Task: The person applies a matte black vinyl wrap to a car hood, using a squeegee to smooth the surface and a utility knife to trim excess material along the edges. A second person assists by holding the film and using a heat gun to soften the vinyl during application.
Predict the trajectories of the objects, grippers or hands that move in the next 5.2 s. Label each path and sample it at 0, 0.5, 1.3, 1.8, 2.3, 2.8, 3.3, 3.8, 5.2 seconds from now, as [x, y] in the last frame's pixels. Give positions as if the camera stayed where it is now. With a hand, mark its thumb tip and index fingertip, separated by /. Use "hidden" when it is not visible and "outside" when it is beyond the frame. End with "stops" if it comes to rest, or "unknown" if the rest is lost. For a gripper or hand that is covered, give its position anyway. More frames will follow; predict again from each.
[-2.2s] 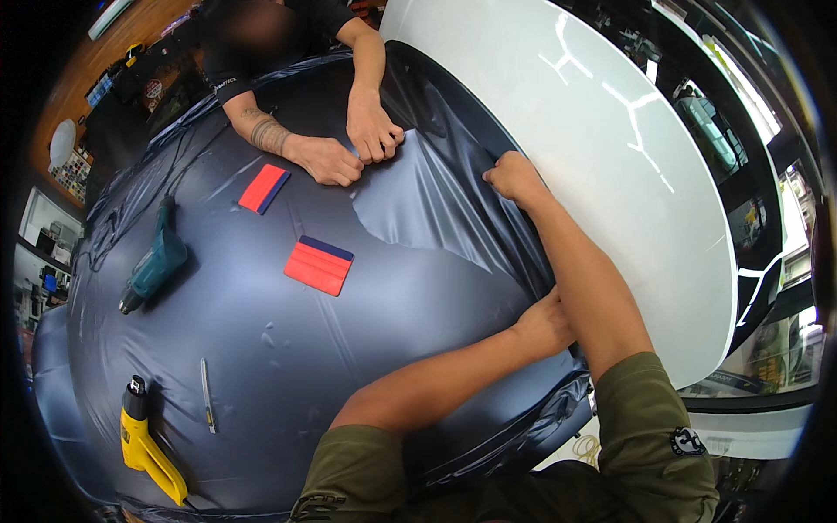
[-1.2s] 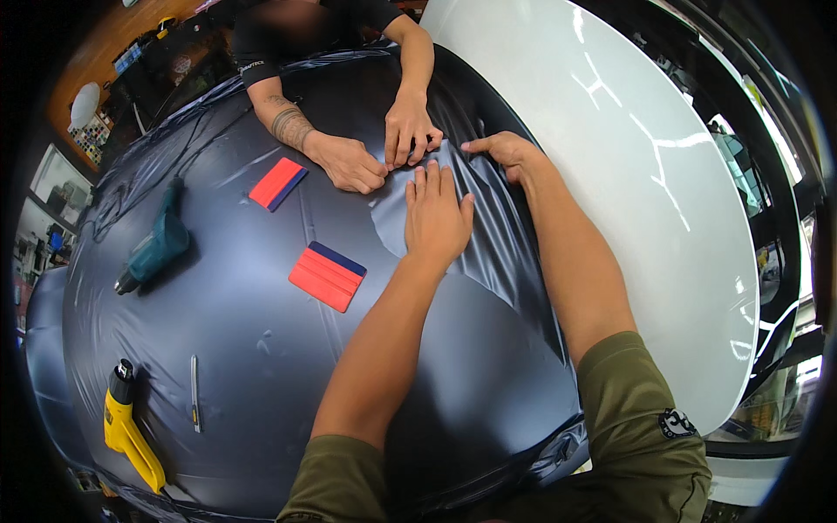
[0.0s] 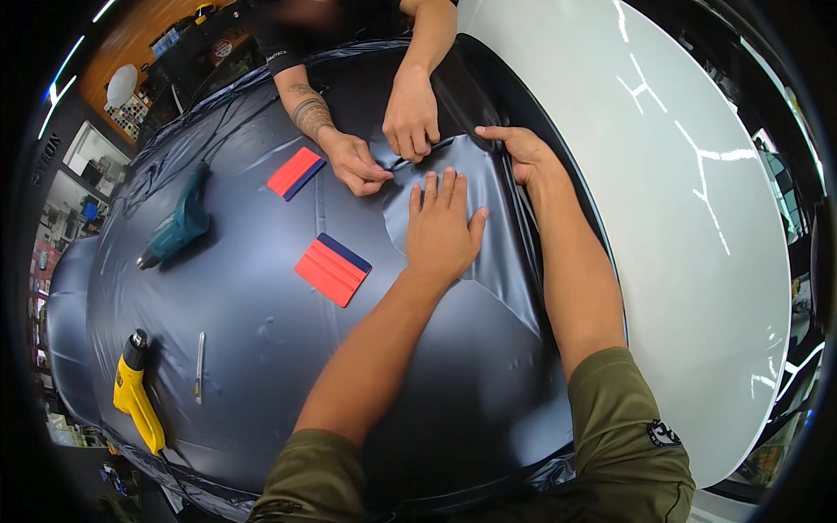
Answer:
matte black vinyl wrap film: [390, 255] [388, 257] [388, 255] [390, 251] [386, 248] [384, 246] [383, 247] [382, 246] [413, 252]
left hand: [480, 212]/[457, 176] [481, 214]/[458, 178] [479, 217]/[458, 180] [478, 218]/[459, 181] [480, 218]/[464, 182] [478, 219]/[463, 183] [473, 219]/[458, 183] [479, 219]/[468, 181] [518, 191]/[519, 154]
right hand: [474, 132]/[473, 136] [485, 130]/[485, 131] [483, 128]/[483, 130] [485, 132]/[485, 136] [505, 146]/[493, 158] [512, 165]/[514, 163] [518, 157]/[521, 154] [522, 155]/[528, 157] [534, 141]/[542, 147]

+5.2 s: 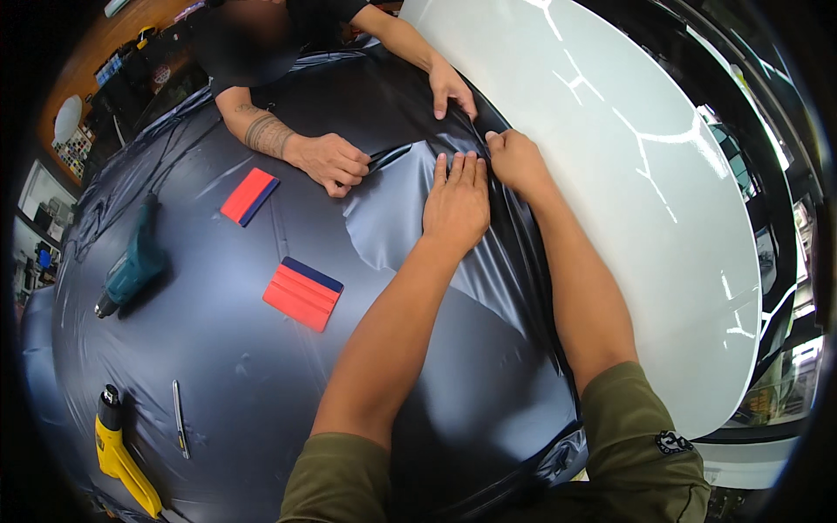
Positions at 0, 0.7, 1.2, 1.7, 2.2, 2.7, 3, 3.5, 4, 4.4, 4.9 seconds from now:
matte black vinyl wrap film: [379, 264] [379, 262] [360, 259] [396, 271] [381, 272] [371, 272] [380, 272] [375, 273] stops
left hand: [479, 191]/[477, 155] [476, 190]/[472, 155] [441, 177]/[432, 158] [403, 153]/[392, 149] [393, 151]/[381, 135] [396, 148]/[382, 129] [393, 148]/[376, 124] [386, 144]/[366, 118] [383, 143]/[375, 119] [307, 262]/[291, 241] [183, 419]/[172, 410]
right hand: [490, 141]/[497, 146] [503, 132]/[502, 136] [453, 147]/[457, 149] [445, 142]/[454, 131] [449, 140]/[454, 128] [447, 141]/[450, 129] [451, 142]/[456, 129] [449, 142]/[453, 129] [446, 142]/[450, 128] [451, 140]/[454, 135] [457, 142]/[463, 136]

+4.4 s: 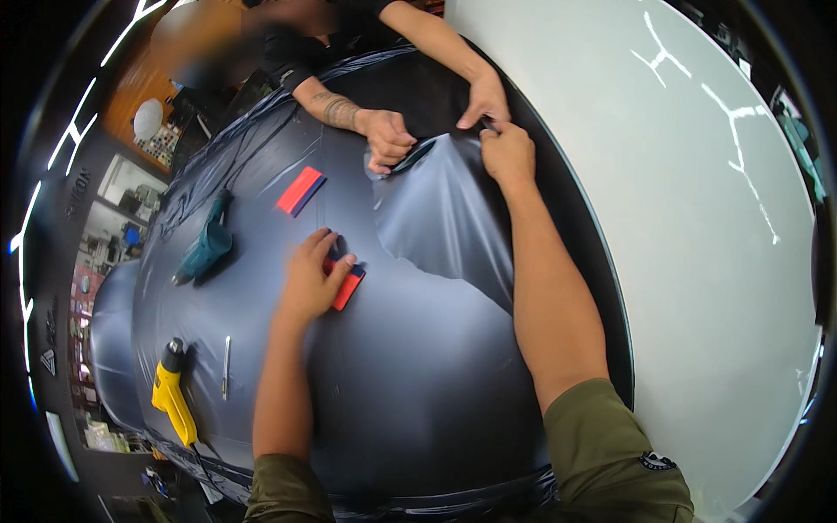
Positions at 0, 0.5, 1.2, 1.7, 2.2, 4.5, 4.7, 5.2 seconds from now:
matte black vinyl wrap film: [405, 261] [414, 260] [406, 265] [414, 262] [417, 261] stops
slim silver utility knife: [226, 367] [228, 359] [340, 173] [339, 180] [344, 182] [460, 119] stops
left hand: [345, 250]/[334, 231] [233, 370]/[226, 362] [339, 197]/[336, 183] [342, 205]/[341, 188] [347, 206]/[347, 191] [432, 132]/[432, 131] stops
right hand: [489, 130]/[497, 124] [495, 132]/[504, 125] [486, 136]/[497, 129] [489, 133]/[506, 124] [485, 135]/[506, 129] [486, 110]/[482, 108] stops

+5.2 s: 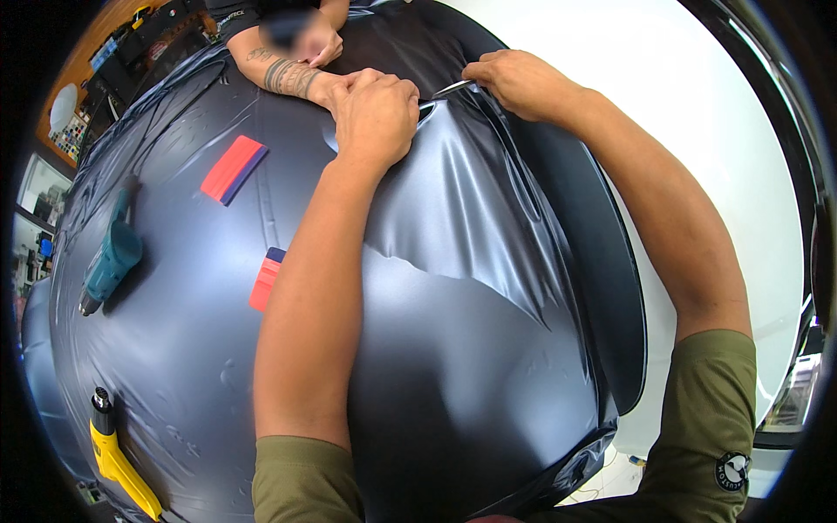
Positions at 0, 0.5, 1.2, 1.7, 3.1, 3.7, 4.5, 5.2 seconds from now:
matte black vinyl wrap film: [392, 259] [394, 259] [404, 256] [408, 250] [392, 246] [383, 250] stops
slim silver utility knife: [456, 88] [460, 89] [467, 111] [430, 164] [468, 148] [406, 322] [368, 326] [378, 325]
left hand: [410, 98]/[408, 98] [411, 101]/[408, 101] [417, 119]/[410, 119] [415, 116]/[416, 116] [413, 126]/[419, 130] [422, 117]/[413, 113] [399, 101]/[378, 107] [260, 166]/[255, 159]
right hand: [485, 81]/[472, 76] [491, 85]/[482, 81] [482, 126]/[491, 126] [431, 133]/[437, 140] [454, 125]/[447, 134] [423, 355]/[412, 310] [394, 361]/[377, 335] [403, 361]/[390, 333]

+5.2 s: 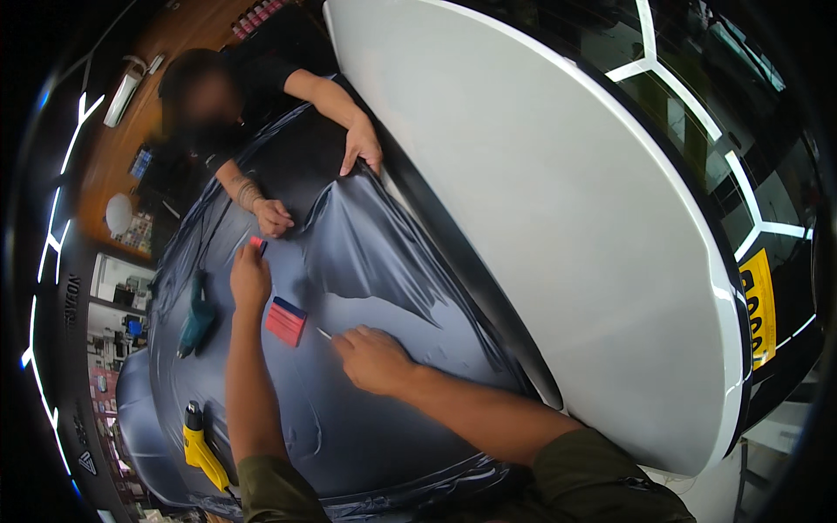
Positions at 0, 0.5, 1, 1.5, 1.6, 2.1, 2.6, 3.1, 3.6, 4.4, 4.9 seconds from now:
matte black vinyl wrap film: [337, 294] [337, 294] [337, 294] [337, 294] [337, 294] [337, 294] [337, 294] [359, 292] [361, 296] [367, 296] [355, 297]
slim silver utility knife: [330, 337] [342, 347] [340, 339] [342, 337] [342, 337] [341, 338] [339, 335] [340, 337] [343, 340] [352, 352] [348, 348]
small dark vinyl scrap: [262, 247] [259, 327] [261, 325] [260, 325] [260, 326] [257, 318] [253, 308] stops
left hand: [260, 257]/[257, 254] [245, 319]/[245, 316] [247, 317]/[245, 314] [246, 317]/[244, 313] [246, 318]/[244, 314] [246, 319]/[243, 315] [321, 213]/[316, 197] [333, 213]/[331, 200] [345, 213]/[342, 197] [363, 215]/[357, 198] [334, 208]/[328, 195]

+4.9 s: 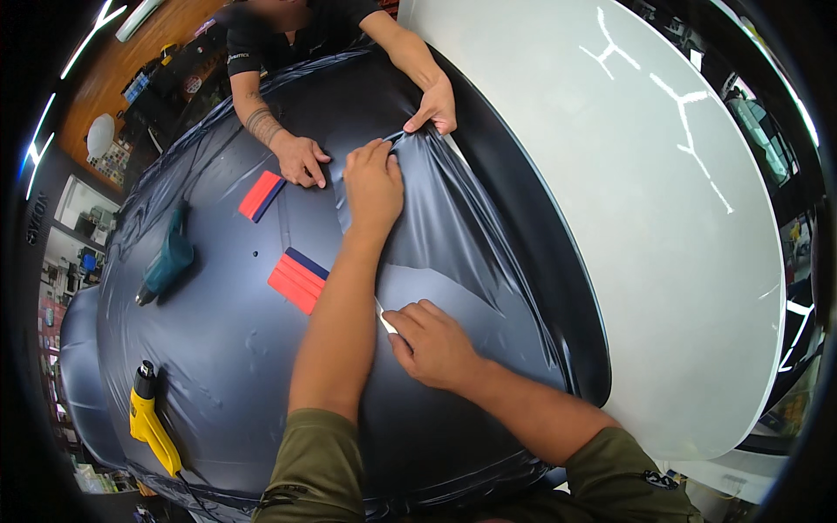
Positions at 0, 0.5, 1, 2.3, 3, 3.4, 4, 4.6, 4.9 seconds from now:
matte black vinyl wrap film: [395, 264] [386, 260] [385, 259] [381, 260] [387, 255] [393, 262] [345, 243] [353, 256] [351, 255]
left hand: [391, 158]/[387, 142] [386, 135]/[387, 130] [396, 135]/[401, 127] [400, 132]/[403, 127] [388, 168]/[382, 143] [398, 202]/[387, 174] [452, 224]/[442, 187] [477, 248]/[473, 203] [479, 250]/[475, 199]
right hand: [397, 338]/[389, 316] [395, 336]/[386, 316] [396, 339]/[388, 317] [394, 340]/[387, 315] [391, 340]/[387, 314] [404, 322]/[399, 297] [496, 215]/[498, 194] [525, 248]/[512, 218] [537, 237]/[532, 227]

